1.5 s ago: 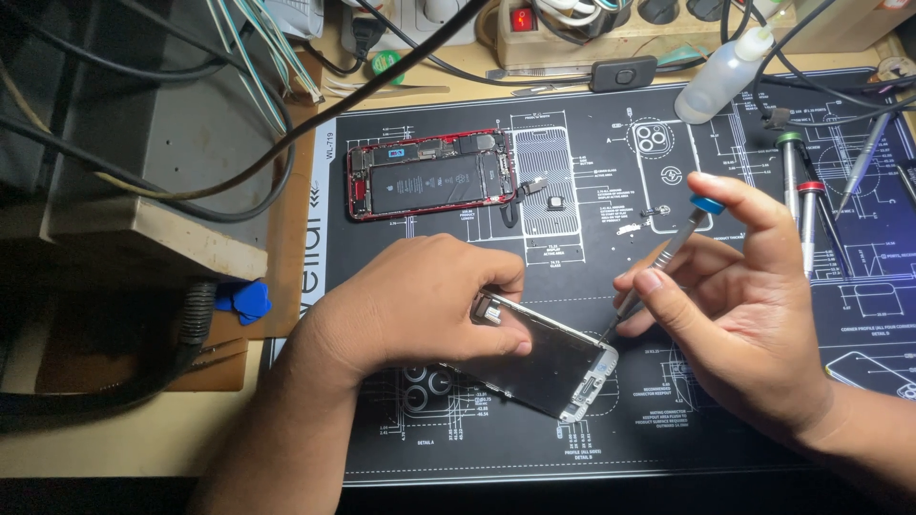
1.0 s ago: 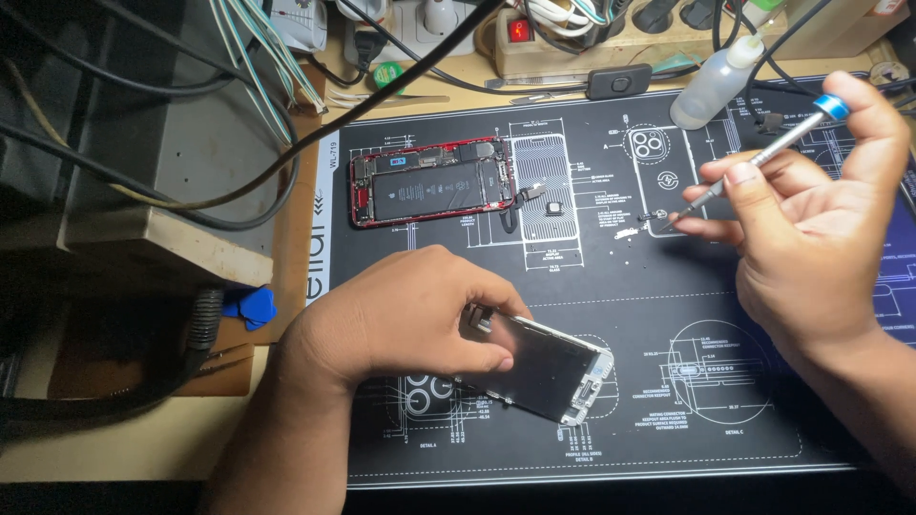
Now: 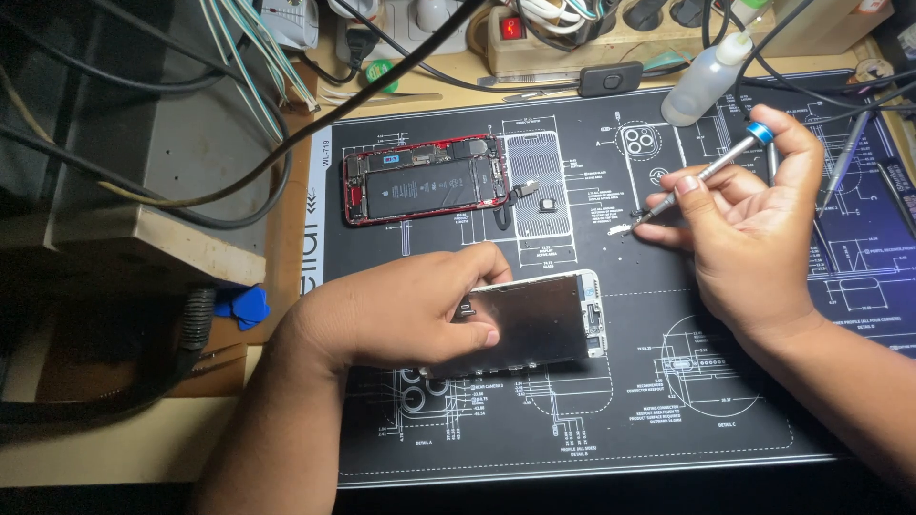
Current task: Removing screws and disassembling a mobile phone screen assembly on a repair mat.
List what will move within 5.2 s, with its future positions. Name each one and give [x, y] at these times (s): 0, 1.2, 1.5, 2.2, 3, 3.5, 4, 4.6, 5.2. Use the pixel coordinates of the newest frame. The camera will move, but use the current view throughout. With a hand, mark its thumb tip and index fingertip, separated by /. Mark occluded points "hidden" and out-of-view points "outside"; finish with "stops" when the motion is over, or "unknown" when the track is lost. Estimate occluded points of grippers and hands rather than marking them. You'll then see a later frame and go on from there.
white-framed phone screen assembly: [515, 325] [552, 267] [538, 233] [550, 252] [505, 282] [495, 308] [523, 328] [561, 363] [565, 366]
blue-capped precision screwdriver: [696, 182] [711, 178] [707, 185] [707, 187] [708, 185] [719, 181] [698, 200] [636, 241] [624, 255]
left hand: [491, 335]/[498, 301] [514, 298]/[537, 272] [519, 288]/[520, 223] [532, 286]/[527, 237] [508, 267]/[499, 228] [480, 290]/[477, 207] [499, 300]/[501, 279] [545, 335]/[553, 325] [553, 334]/[560, 327]
right hand: [680, 179]/[748, 122] [699, 173]/[776, 115] [704, 181]/[772, 121] [702, 182]/[771, 119] [705, 181]/[772, 121] [718, 175]/[799, 114] [696, 192]/[765, 126] [633, 239]/[681, 167] [620, 253]/[664, 182]

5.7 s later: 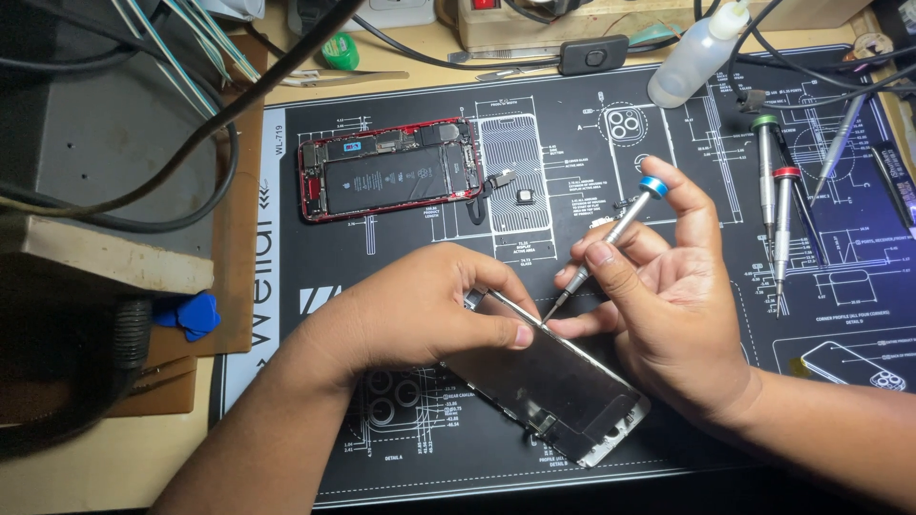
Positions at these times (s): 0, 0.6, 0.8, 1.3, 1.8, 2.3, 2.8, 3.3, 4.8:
white-framed phone screen assembly: [544, 375] [540, 371] [537, 372] [536, 374] [535, 375] [536, 375] [528, 371] stops
blue-capped precision screwdriver: [601, 252] [601, 245] [597, 243] [596, 245] [593, 245] [606, 240] [750, 168] [692, 175] [686, 181]
left hand: [527, 339]/[538, 329] [523, 334]/[532, 326] [520, 335]/[531, 325] [520, 336]/[528, 326] [519, 336]/[528, 326] [519, 336]/[527, 329] [511, 332]/[515, 324] stops
right hand: [592, 254]/[645, 165] [580, 258]/[648, 155] [588, 251]/[644, 151] [594, 253]/[642, 156] [574, 261]/[635, 152] [591, 256]/[666, 144] [738, 169]/[843, 104] [680, 180]/[759, 113] [676, 186]/[748, 113]

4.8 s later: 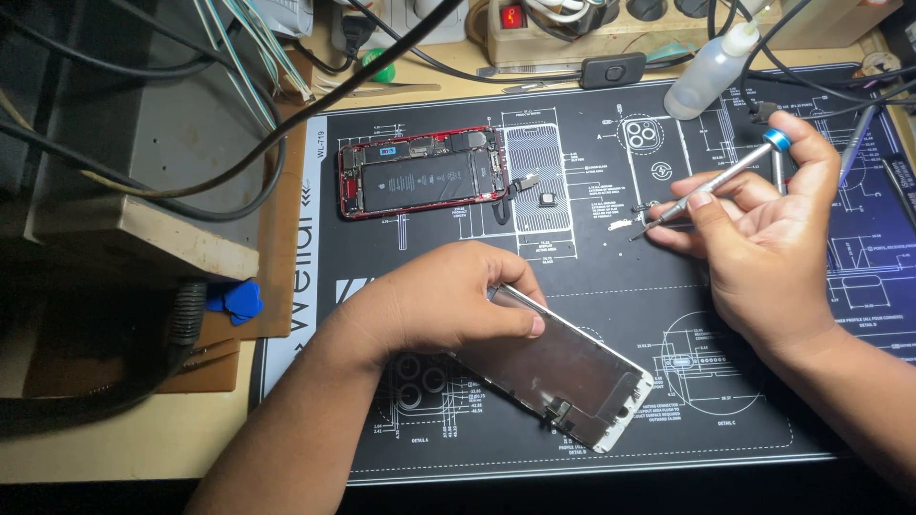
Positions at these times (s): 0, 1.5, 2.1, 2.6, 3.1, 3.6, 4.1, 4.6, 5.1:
white-framed phone screen assembly: [551, 365] [553, 366] [540, 360] [536, 353] stops
blue-capped precision screwdriver: [706, 189] [740, 200] [681, 252] [672, 260] [664, 264] [665, 262] [668, 265] [671, 267] [680, 252]
right hand: [695, 193]/[764, 126] [726, 209]/[833, 125] [674, 270]/[736, 159] [669, 281]/[711, 169] [658, 284]/[700, 170] [662, 287]/[701, 170] [659, 293]/[704, 170] [663, 294]/[708, 171] [665, 271]/[717, 160]

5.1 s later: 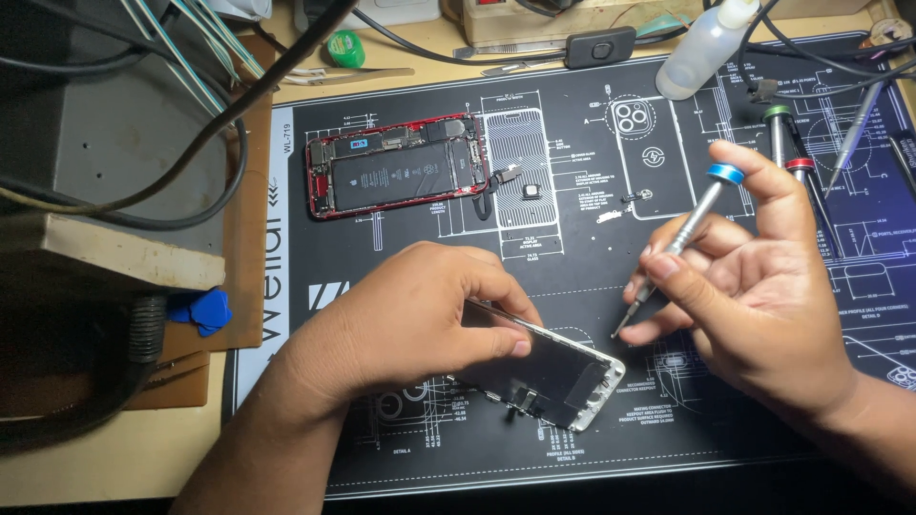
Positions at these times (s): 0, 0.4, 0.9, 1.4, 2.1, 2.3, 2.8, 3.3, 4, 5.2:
blue-capped precision screwdriver: [673, 252] [676, 228] [675, 229] [677, 229] [684, 227] [700, 224] [672, 256] [662, 263] [656, 263] [651, 263]
left hand: [526, 348]/[533, 333] [509, 335]/[539, 327] [532, 339]/[531, 328] [529, 338]/[528, 327] [551, 338]/[523, 329] [556, 344]/[523, 339] [589, 368]/[534, 343] stops
right hand: [656, 273]/[713, 150] [651, 239]/[721, 143] [647, 238]/[721, 147] [650, 238]/[725, 147] [660, 233]/[741, 145] [675, 231]/[769, 138] [649, 271]/[726, 163] [641, 282]/[706, 168] [637, 288]/[693, 161] [648, 283]/[675, 163]

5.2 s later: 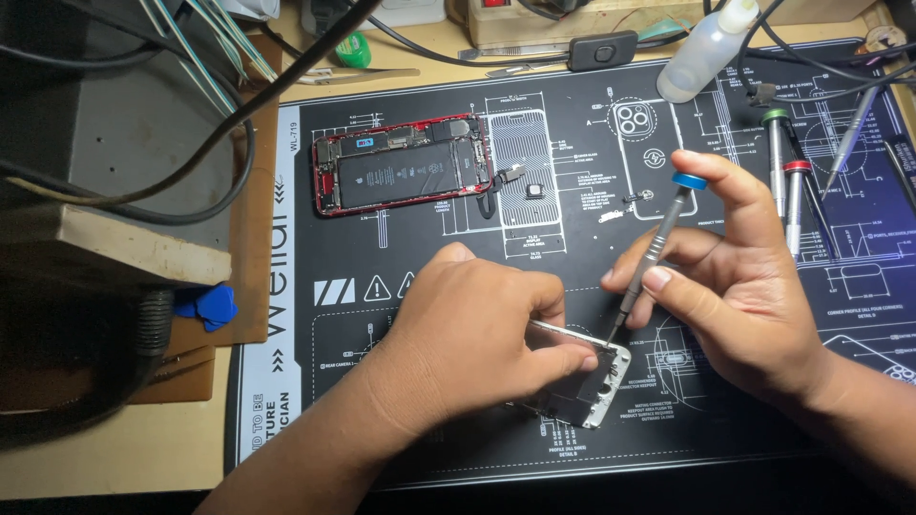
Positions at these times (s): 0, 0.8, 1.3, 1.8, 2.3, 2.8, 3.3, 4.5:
white-framed phone screen assembly: [534, 365] [515, 346] [508, 346] [509, 347] [510, 345] [509, 346] [509, 345] [566, 371]
blue-capped precision screwdriver: [653, 257] [727, 171] [696, 181] [680, 188] [686, 184] [685, 182] [687, 180] [670, 261]
left hand: [595, 363]/[540, 338] [556, 327]/[530, 314] [526, 317]/[528, 306] [528, 318]/[528, 307] [529, 319]/[529, 308] [527, 318]/[529, 308] [524, 320]/[521, 311] [571, 355]/[581, 353]
right hand: [650, 277]/[677, 160] [708, 182]/[820, 101] [679, 189]/[762, 112] [663, 203]/[738, 113] [672, 194]/[750, 110] [669, 195]/[749, 107] [671, 193]/[751, 106] [646, 291]/[724, 161]

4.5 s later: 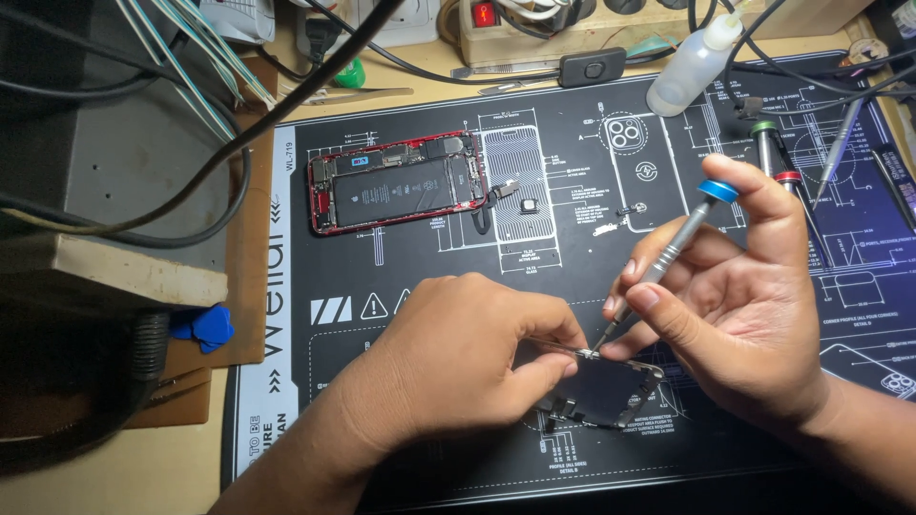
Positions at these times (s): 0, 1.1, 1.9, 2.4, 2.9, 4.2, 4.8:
white-framed phone screen assembly: [561, 379] [560, 375] [557, 374] [558, 374] [557, 372] [533, 381] [533, 379]
blue-capped precision screwdriver: [658, 267] [630, 263] [627, 256] [631, 260] [634, 255] [674, 183] [653, 193]
left hand: [565, 363]/[576, 361] [561, 356]/[571, 354] [562, 353]/[572, 351] [562, 353]/[570, 354] [559, 358]/[577, 331] [506, 377]/[498, 360] [504, 371]/[496, 354]
right hand: [637, 298]/[707, 169] [615, 309]/[659, 160] [629, 281]/[652, 150] [612, 302]/[661, 159] [616, 298]/[682, 138] [652, 200]/[737, 112] [634, 215]/[706, 129]

